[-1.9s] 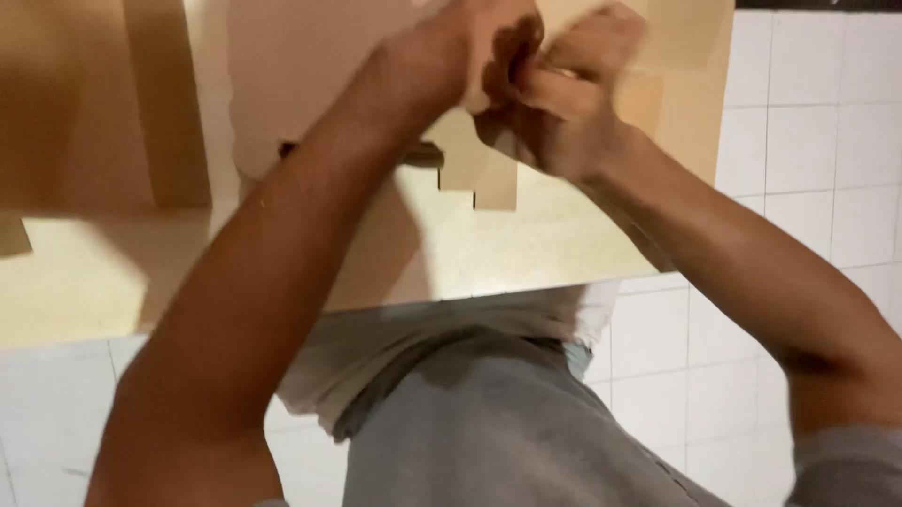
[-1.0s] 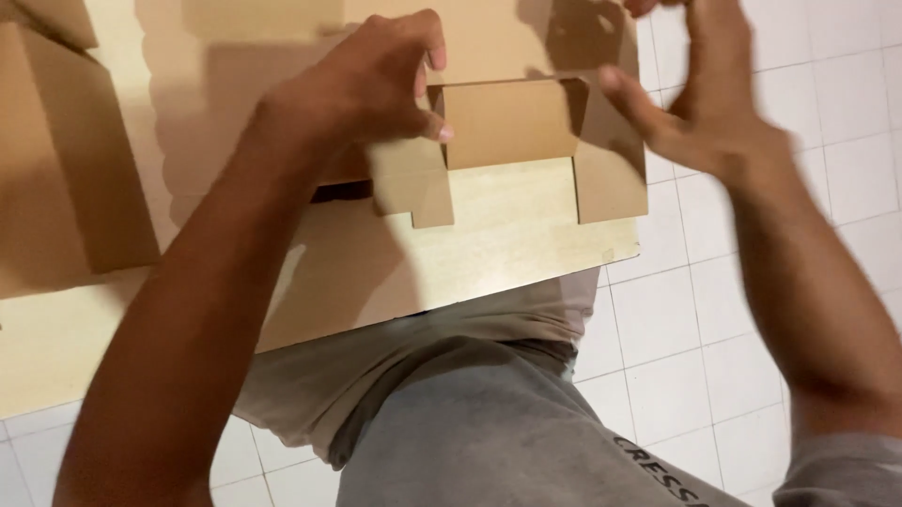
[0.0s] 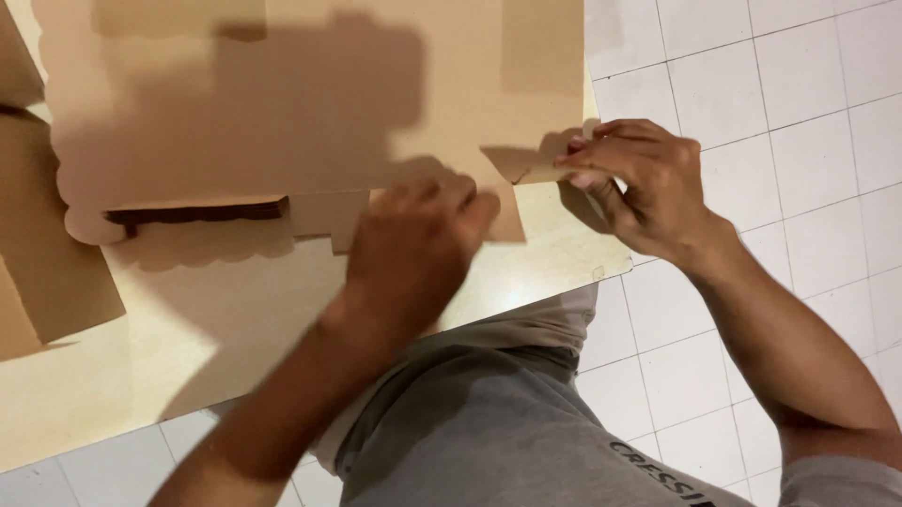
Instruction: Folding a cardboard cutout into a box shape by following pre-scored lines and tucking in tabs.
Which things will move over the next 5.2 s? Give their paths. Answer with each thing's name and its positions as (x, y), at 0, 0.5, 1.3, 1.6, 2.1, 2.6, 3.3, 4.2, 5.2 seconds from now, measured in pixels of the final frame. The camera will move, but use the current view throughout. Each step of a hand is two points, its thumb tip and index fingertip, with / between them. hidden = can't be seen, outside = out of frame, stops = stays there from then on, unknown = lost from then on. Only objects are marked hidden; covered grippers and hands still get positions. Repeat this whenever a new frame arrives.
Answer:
stack of flat cardboard box cutouts: (331, 92) (325, 102) (324, 99) (307, 100) (297, 111) (301, 110) (325, 97) (423, 151) (393, 111)
left hand: (459, 216)/(474, 211) (524, 190)/(496, 148) (528, 154)/(488, 141) (519, 145)/(504, 97) (499, 106)/(488, 120) (478, 111)/(485, 120) (543, 158)/(501, 63) (397, 321)/(396, 296) (379, 243)/(371, 250)
right hand: (576, 171)/(568, 164) (564, 135)/(593, 92) (552, 184)/(556, 128) (511, 142)/(528, 101) (481, 132)/(515, 106) (458, 122)/(484, 112) (678, 1)/outside (515, 232)/(485, 227) (550, 170)/(537, 150)

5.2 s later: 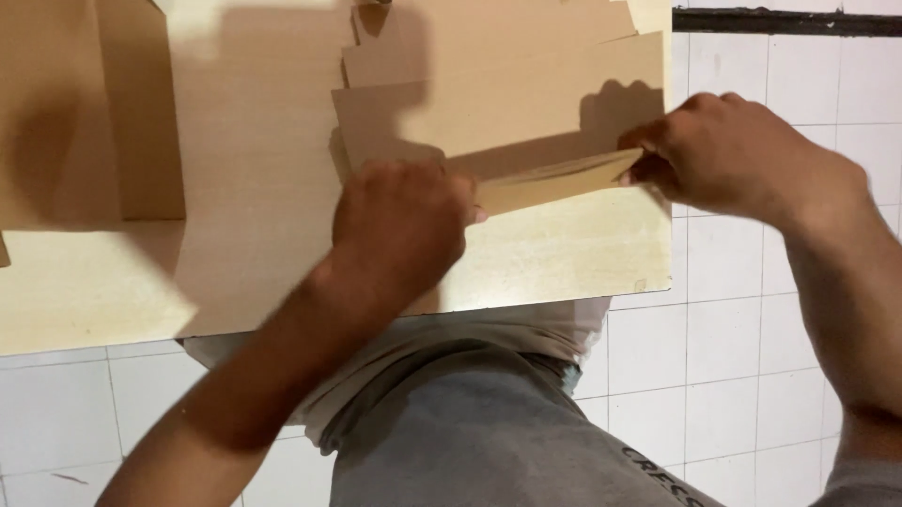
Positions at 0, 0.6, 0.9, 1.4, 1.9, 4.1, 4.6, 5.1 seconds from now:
stack of flat cardboard box cutouts: (500, 92) (500, 86) (487, 83) (479, 106) (477, 104) (553, 134) (568, 147) (551, 152)
left hand: (456, 209)/(444, 216) (474, 181)/(438, 84) (465, 178)/(435, 104) (423, 173)/(391, 129) (378, 143)/(382, 146) (436, 213)/(449, 172) (528, 82)/(552, 31) (491, 34)/(497, 17)
right hand: (627, 179)/(613, 160) (528, 146)/(491, 80) (482, 125)/(492, 88) (400, 156)/(411, 154) (375, 149)/(400, 164) unknown

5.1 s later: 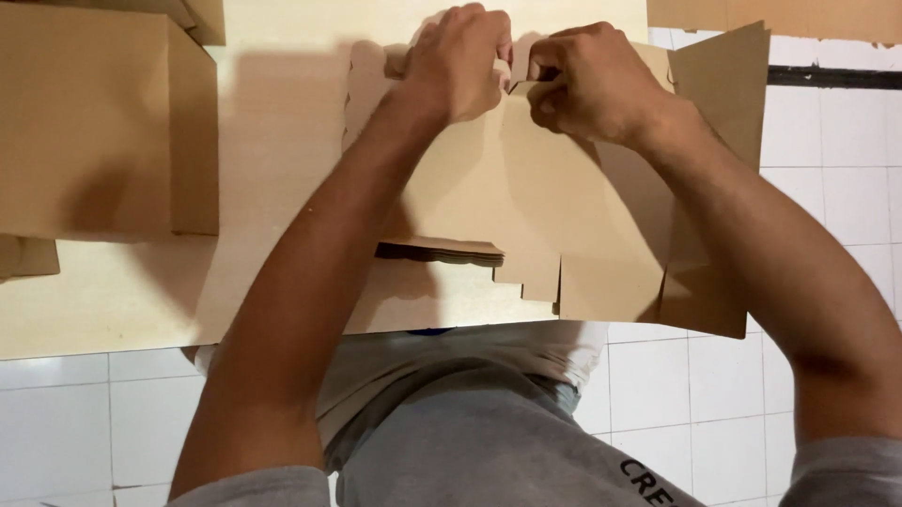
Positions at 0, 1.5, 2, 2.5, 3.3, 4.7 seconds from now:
stack of flat cardboard box cutouts: (550, 183) (540, 191) (540, 190) (545, 181) (535, 133) (534, 127)
left hand: (497, 81)/(502, 68) (487, 160)/(512, 128) (484, 164)/(512, 126) (485, 138)/(502, 69) (459, 202)/(450, 208) (499, 222)/(504, 192)

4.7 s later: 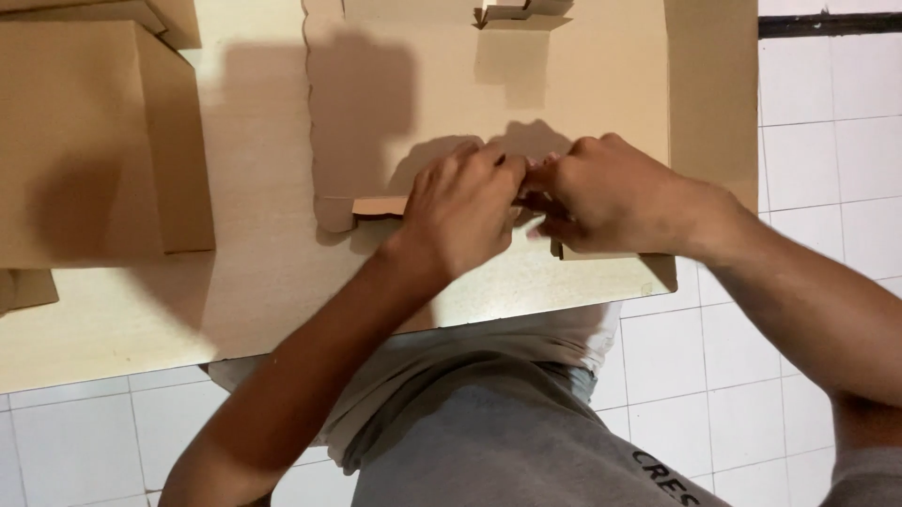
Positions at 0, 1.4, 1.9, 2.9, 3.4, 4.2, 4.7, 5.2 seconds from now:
stack of flat cardboard box cutouts: (533, 113) (532, 114) (528, 109) (522, 114) (524, 111) (540, 110) (514, 100) (512, 93)
left hand: (502, 215)/(506, 182) (503, 176)/(489, 130) (512, 163)/(475, 103) (454, 131)/(467, 141) (469, 108)/(456, 123) (528, 165)/(551, 139) (510, 156)/(515, 167) (536, 170)/(519, 172)
right hand: (533, 227)/(541, 209) (538, 153)/(544, 129) (534, 146)/(522, 100) (430, 123)/(472, 116) unknown

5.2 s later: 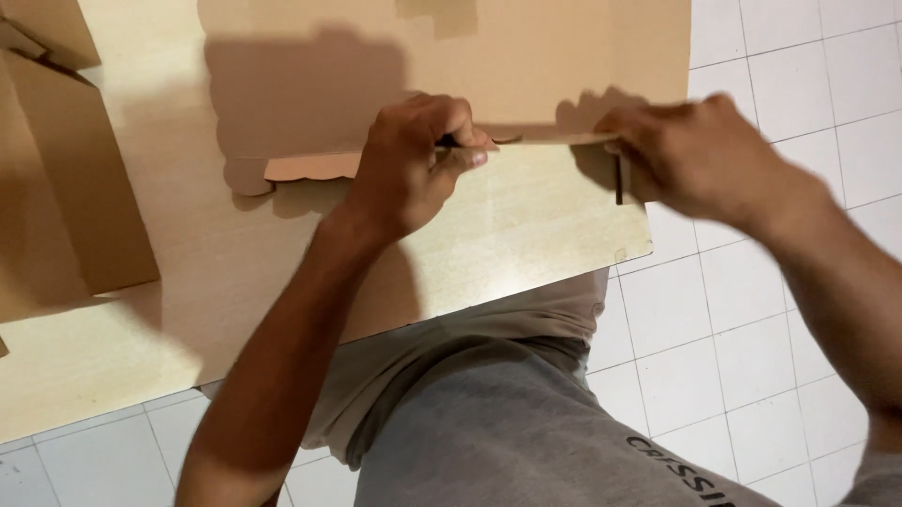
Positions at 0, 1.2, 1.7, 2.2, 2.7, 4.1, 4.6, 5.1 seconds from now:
stack of flat cardboard box cutouts: (451, 70) (451, 77) (445, 72) (466, 66) (451, 41) (424, 13) outside outside
left hand: (487, 153)/(466, 158) (484, 122)/(476, 90) (486, 140)/(482, 109) (500, 157)/(516, 163) (331, 94)/(327, 42) (334, 100)/(310, 66) outside outside
right hand: (614, 162)/(600, 137) (504, 55)/(517, 40) (546, 37)/(540, 36) unknown

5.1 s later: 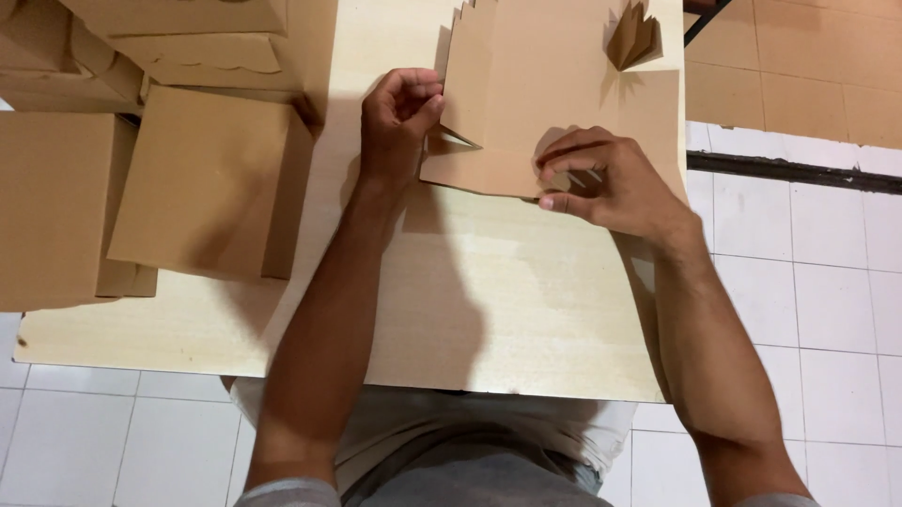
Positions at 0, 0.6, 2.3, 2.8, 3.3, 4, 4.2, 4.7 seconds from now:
stack of flat cardboard box cutouts: (557, 85) (635, 81) stops
creased scalloped cardboard box cutout: hidden (551, 68) (567, 73) (567, 73) (515, 172) (502, 170) (502, 170) (503, 181)
left hand: (440, 99)/(436, 80) (441, 98)/(450, 83) (468, 85)/(461, 58) unknown
right hand: (533, 206)/(543, 194) (586, 155)/(569, 149) unknown

